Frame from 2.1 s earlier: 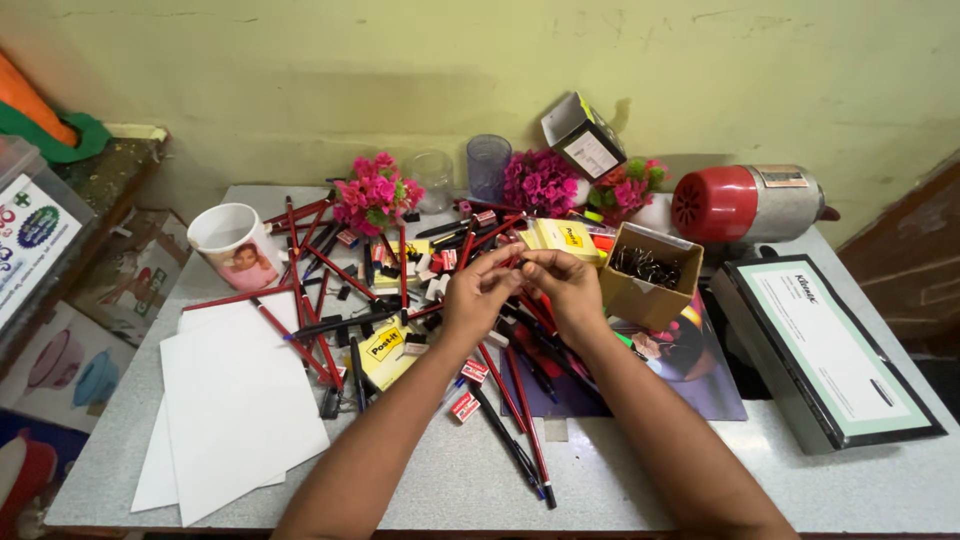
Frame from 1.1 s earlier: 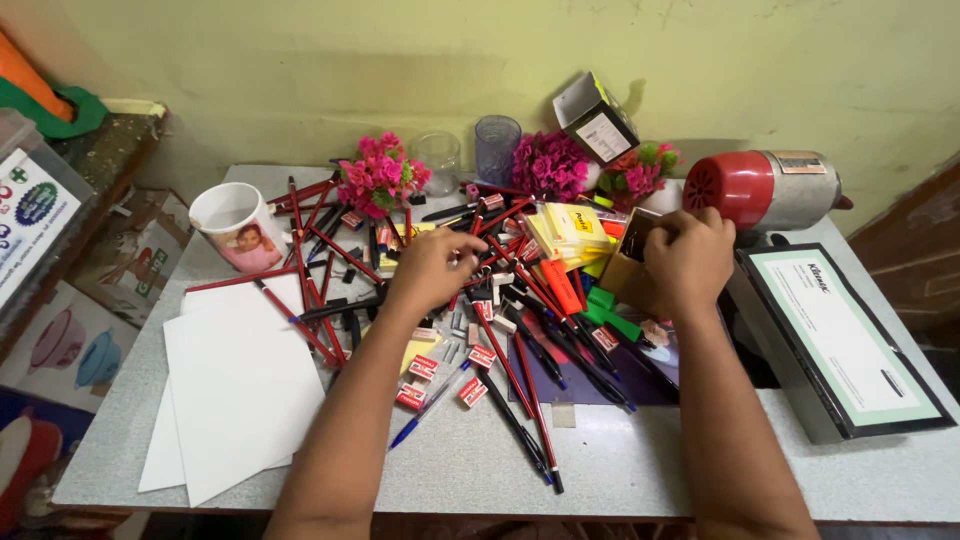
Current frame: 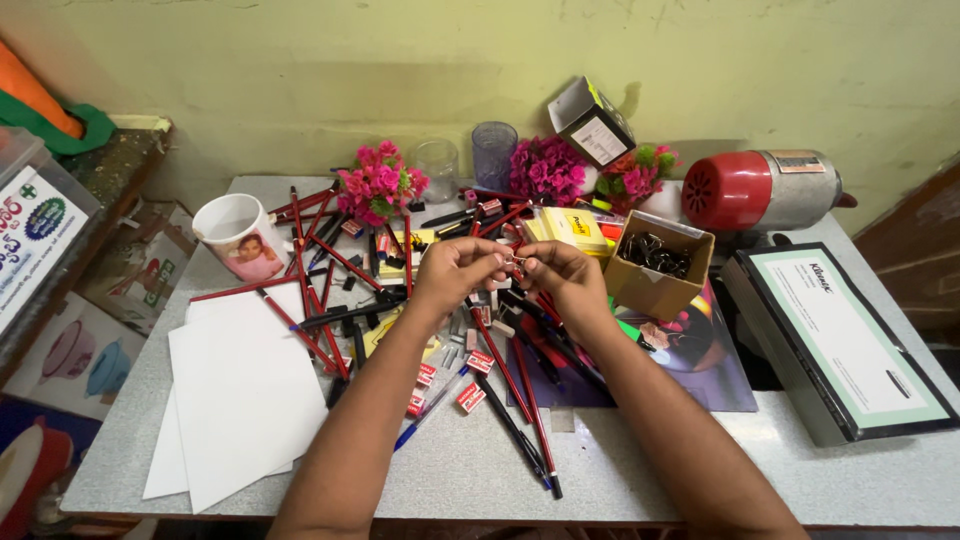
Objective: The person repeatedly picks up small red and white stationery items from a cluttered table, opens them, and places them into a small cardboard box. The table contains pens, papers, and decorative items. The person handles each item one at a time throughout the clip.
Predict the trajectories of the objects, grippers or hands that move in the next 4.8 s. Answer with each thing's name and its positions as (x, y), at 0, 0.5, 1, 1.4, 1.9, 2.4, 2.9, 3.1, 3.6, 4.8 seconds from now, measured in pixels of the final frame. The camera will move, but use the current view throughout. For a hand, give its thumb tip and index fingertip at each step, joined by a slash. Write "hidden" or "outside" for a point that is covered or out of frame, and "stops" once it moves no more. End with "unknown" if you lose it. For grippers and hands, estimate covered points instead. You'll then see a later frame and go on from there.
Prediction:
small black binder clip: (511, 266) (512, 270) (536, 261) (522, 257) (532, 256) hidden hidden hidden hidden hidden
left hand: (498, 256)/(506, 250) (498, 262)/(504, 256) (528, 273)/(525, 252) (514, 255)/(507, 232) (524, 263)/(534, 238) (476, 238)/(477, 227) (509, 309)/(508, 292) (515, 324)/(507, 302) (517, 278)/(519, 265) (510, 251)/(514, 241)
right hand: (527, 262)/(521, 253) (530, 267)/(521, 260) (538, 258)/(538, 248) (534, 263)/(530, 244) (550, 255)/(539, 240) (651, 236)/(644, 222) (671, 247)/(678, 246) (659, 245)/(654, 236) (644, 256)/(641, 243) (536, 263)/(530, 253)

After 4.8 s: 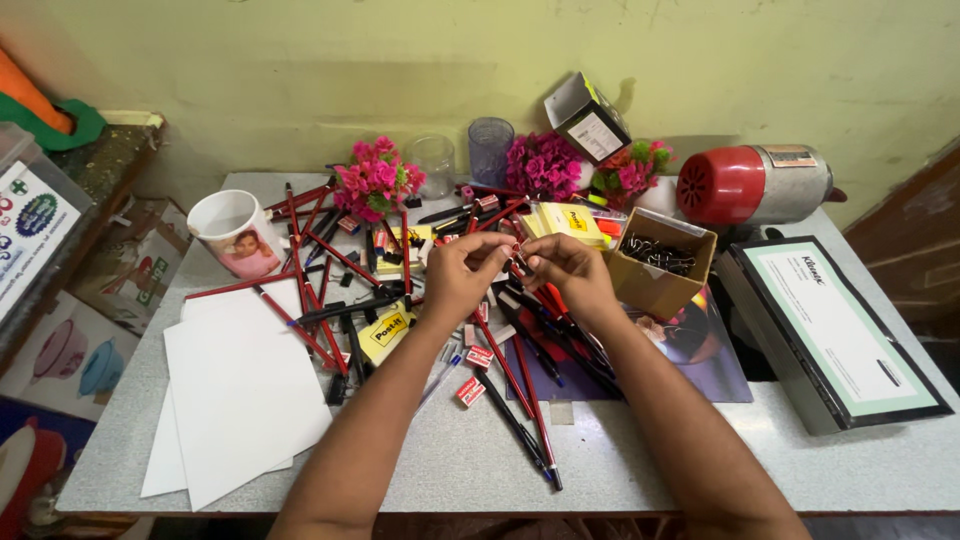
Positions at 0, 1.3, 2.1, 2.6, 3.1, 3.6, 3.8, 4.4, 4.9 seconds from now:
small black binder clip: hidden hidden hidden hidden hidden hidden (488, 249) (513, 254) (519, 256)
left hand: (507, 249)/(511, 238) (525, 263)/(523, 237) (484, 234)/(482, 218) (433, 260)/(423, 258) (436, 315)/(431, 300) (450, 267)/(448, 262) (480, 243)/(485, 228) (496, 248)/(505, 237) (501, 251)/(511, 242)
right hand: (532, 260)/(526, 251) (534, 257)/(532, 247) (640, 215)/(637, 207) (583, 240)/(586, 224) (484, 314)/(476, 292) (493, 306)/(487, 279) (501, 278)/(502, 260) (528, 261)/(527, 250) (533, 258)/(526, 249)

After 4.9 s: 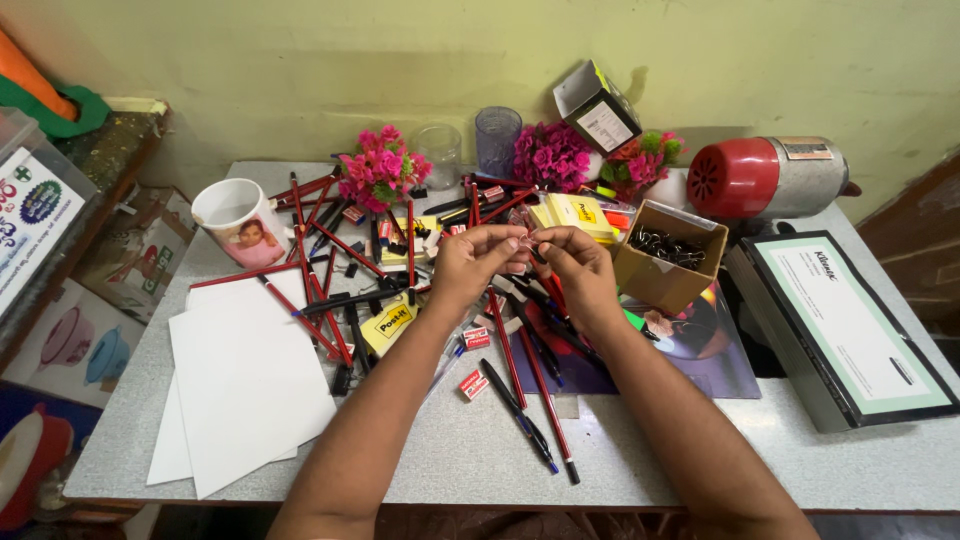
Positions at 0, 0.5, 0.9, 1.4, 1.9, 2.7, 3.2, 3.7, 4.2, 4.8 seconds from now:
left hand: (513, 240)/(522, 231) (516, 255)/(520, 249) (536, 258)/(541, 233) (534, 251)/(539, 226) (472, 213)/(479, 200) (471, 233)/(483, 218) (429, 297)/(410, 294) (488, 268)/(490, 241) (501, 263)/(489, 249) (504, 264)/(485, 246)
right hand: (545, 248)/(538, 239) (535, 257)/(526, 244) (548, 243)/(549, 233) (552, 241)/(548, 231) (686, 225)/(682, 204) (642, 223)/(633, 213) (492, 325)/(477, 307) (493, 290)/(491, 265) (511, 273)/(505, 263) (515, 272)/(507, 265)

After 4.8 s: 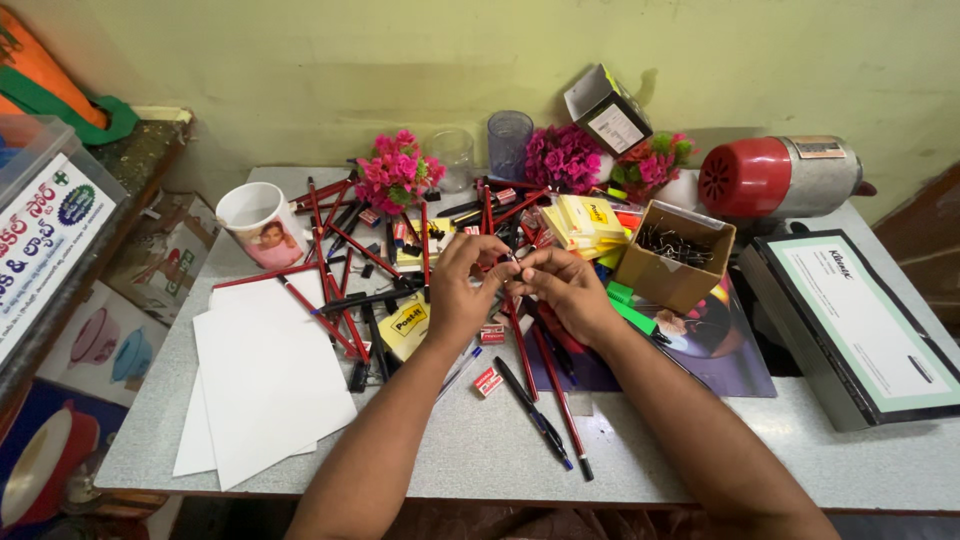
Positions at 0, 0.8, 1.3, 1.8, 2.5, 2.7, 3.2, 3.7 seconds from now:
small black binder clip: (510, 262) (513, 267) (525, 259) (525, 261) (518, 267) (542, 270) (547, 248) hidden
left hand: (520, 264)/(502, 247) (518, 263)/(500, 250) (532, 270)/(512, 246) (533, 269)/(511, 257) (535, 274)/(507, 267) (549, 288)/(536, 268) (555, 262)/(551, 232) (679, 234)/(673, 229)
right hand: (530, 273)/(522, 266) (531, 275)/(524, 269) (549, 259)/(546, 258) (543, 263)/(537, 263) (544, 261)/(540, 262) (550, 255)/(547, 253) (563, 245)/(560, 222) (736, 237)/(728, 216)

